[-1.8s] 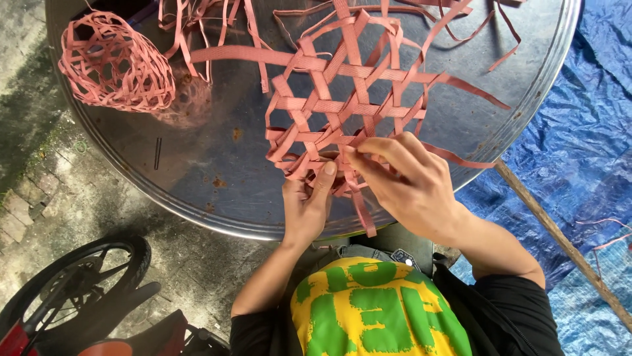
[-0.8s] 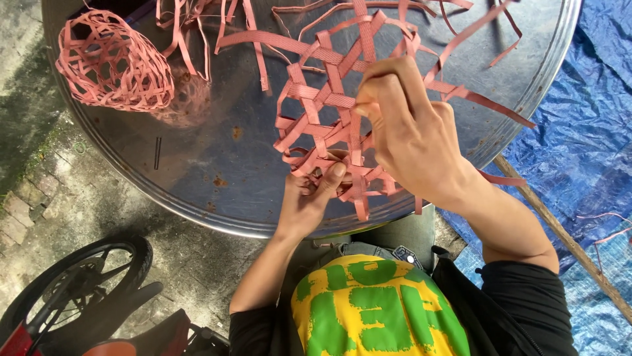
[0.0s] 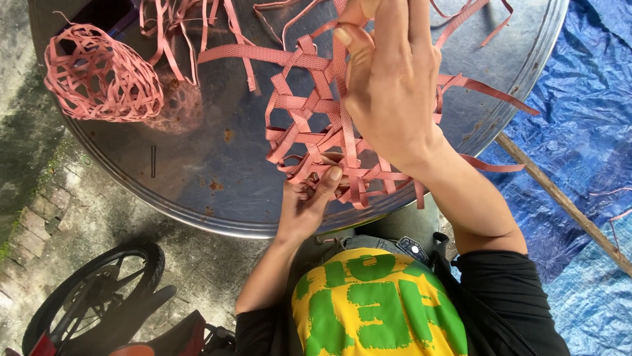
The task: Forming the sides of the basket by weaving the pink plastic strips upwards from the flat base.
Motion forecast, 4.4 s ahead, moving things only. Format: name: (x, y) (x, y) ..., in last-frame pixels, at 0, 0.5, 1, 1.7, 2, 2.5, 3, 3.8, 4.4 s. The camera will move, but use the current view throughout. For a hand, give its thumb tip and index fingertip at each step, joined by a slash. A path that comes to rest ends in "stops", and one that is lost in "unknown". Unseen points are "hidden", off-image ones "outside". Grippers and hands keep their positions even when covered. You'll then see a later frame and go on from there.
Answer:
flat pink hexagonal strip weave: (343, 121) (348, 125) (346, 140) (357, 139) (351, 126) (347, 124) (348, 121) (355, 126) (366, 134)
left hand: (338, 171)/(343, 163) (343, 175)/(345, 165) (340, 168)/(313, 127) (316, 169)/(324, 134) (307, 161)/(306, 126) (303, 163)/(302, 132) (311, 162)/(308, 132) (319, 170)/(320, 139) (326, 166)/(334, 143)
right hand: (356, 15)/(363, 26) (351, 2)/(356, 5) (311, 59)/(322, 67) (317, 151)/(316, 151) (322, 194)/(323, 190) (347, 168)/(355, 187) (347, 155)/(350, 176) (352, 154)/(356, 156) (347, 159)/(341, 151)

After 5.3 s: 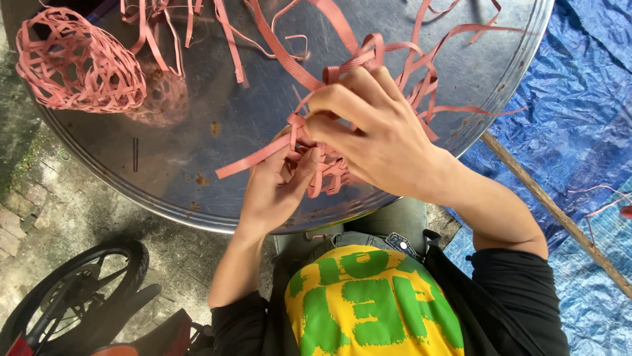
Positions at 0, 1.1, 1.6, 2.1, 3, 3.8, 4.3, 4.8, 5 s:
flat pink hexagonal strip weave: (360, 124) (363, 163) (359, 155) (356, 157) (360, 150) (353, 133) (307, 73) (322, 100) (329, 96)
left hand: (318, 154)/(321, 150) (325, 153)/(324, 163) (323, 151)/(323, 151) (320, 150)/(321, 147) (315, 154)/(321, 152) (299, 133)/(308, 124) (238, 116)/(240, 99) (283, 147)/(285, 129) (294, 153)/(296, 135)
right hand: (313, 115)/(314, 129) (338, 166)/(317, 152) (346, 133)/(337, 132) (343, 171)/(331, 164) (354, 119)/(344, 109) (349, 130)/(344, 101) (429, 115)/(431, 103) (318, 141)/(309, 129) (283, 129)/(278, 128)

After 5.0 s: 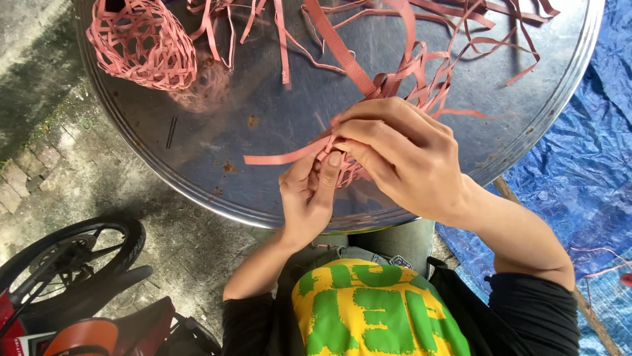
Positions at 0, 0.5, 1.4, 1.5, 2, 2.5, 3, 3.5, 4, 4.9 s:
flat pink hexagonal strip weave: (385, 114) (386, 137) (382, 154) (382, 154) (378, 157) (381, 162) (388, 163) (388, 166) (411, 160) (342, 94)
left hand: (336, 160)/(339, 144) (335, 161)/(330, 140) (339, 167)/(338, 148) (341, 168)/(342, 145) (340, 163)/(345, 148) (341, 167)/(348, 149) (343, 164)/(346, 151) (344, 161)/(343, 144) (344, 153)/(342, 132) (266, 121)/(264, 110)
right hand: (347, 134)/(340, 133) (374, 142)/(352, 138) (370, 161)/(364, 151) (380, 157)/(370, 153) (399, 141)/(381, 141) (388, 126)/(368, 131) (374, 149)/(364, 139) (369, 140)/(369, 134) (380, 125)/(381, 128) (431, 169)/(437, 139)

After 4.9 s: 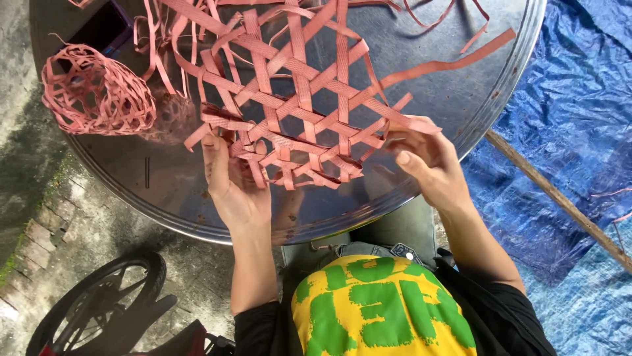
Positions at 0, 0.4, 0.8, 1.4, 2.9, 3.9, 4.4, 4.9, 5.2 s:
flat pink hexagonal strip weave: (291, 99) (294, 100) (282, 110) (271, 116) (268, 129) (270, 134) (251, 132) (272, 141) (279, 147)
left hand: (220, 143)/(218, 132) (206, 163)/(227, 131) (296, 167)/(279, 142) (281, 176)/(267, 156) (281, 189)/(272, 182) (280, 201)/(281, 175) (266, 193)/(264, 165) (289, 206)/(286, 173) (291, 215)/(286, 182)
right hand: (395, 155)/(397, 123) (356, 140)/(351, 123) (336, 170)/(337, 145) (370, 199)/(366, 194) (427, 222)/(402, 215) (361, 154)/(360, 149) (381, 201)/(383, 166) (363, 177)/(383, 183) (371, 165)/(387, 182)

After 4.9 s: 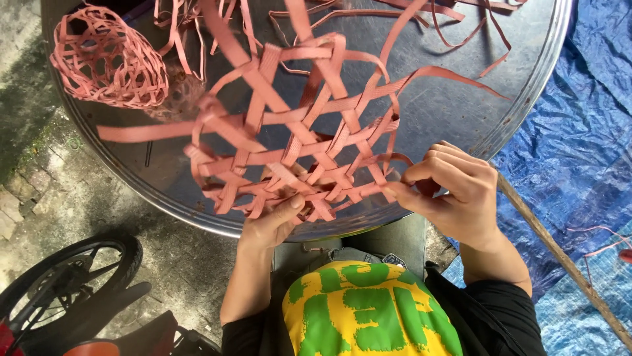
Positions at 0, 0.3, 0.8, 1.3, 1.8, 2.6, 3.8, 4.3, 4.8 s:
flat pink hexagonal strip weave: (296, 133) (301, 140) (306, 145) (305, 142) (300, 134) (311, 141) (325, 138) (369, 140) (370, 137)
left hand: (300, 200)/(300, 168) (299, 209)/(297, 176) (300, 209)/(304, 187) (304, 205)/(308, 184) (300, 197)/(301, 169) (306, 196)/(312, 165) (327, 197)/(331, 171) (357, 192)/(370, 193) (368, 188)/(382, 168)
right hand: (387, 180)/(405, 187) (395, 169)/(409, 187) (391, 166)/(403, 182) (376, 173)/(387, 173) (404, 178)/(396, 172) (394, 165)/(400, 167) (420, 179)/(459, 144) (393, 173)/(392, 184) (392, 173)/(392, 176)

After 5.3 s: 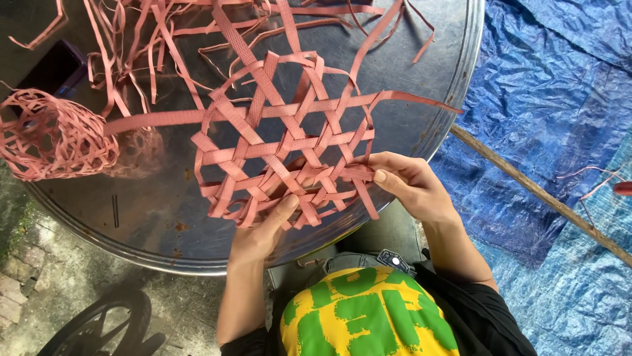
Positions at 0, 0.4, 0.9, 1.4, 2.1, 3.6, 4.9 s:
flat pink hexagonal strip weave: (286, 144) (284, 149) (290, 152) (294, 153) (303, 157) (283, 143) (287, 150)
left hand: (298, 203)/(294, 169) (297, 209)/(293, 178) (300, 207)/(295, 179) (307, 204)/(312, 181) (316, 211)/(303, 186) (290, 195)/(292, 177) (286, 201)/(267, 171)
right hand: (373, 172)/(354, 165) (370, 174)/(358, 172) (366, 174)/(360, 174) (346, 193)/(338, 173) (319, 184)/(334, 192) (361, 168)/(358, 177) (351, 177)/(350, 175)

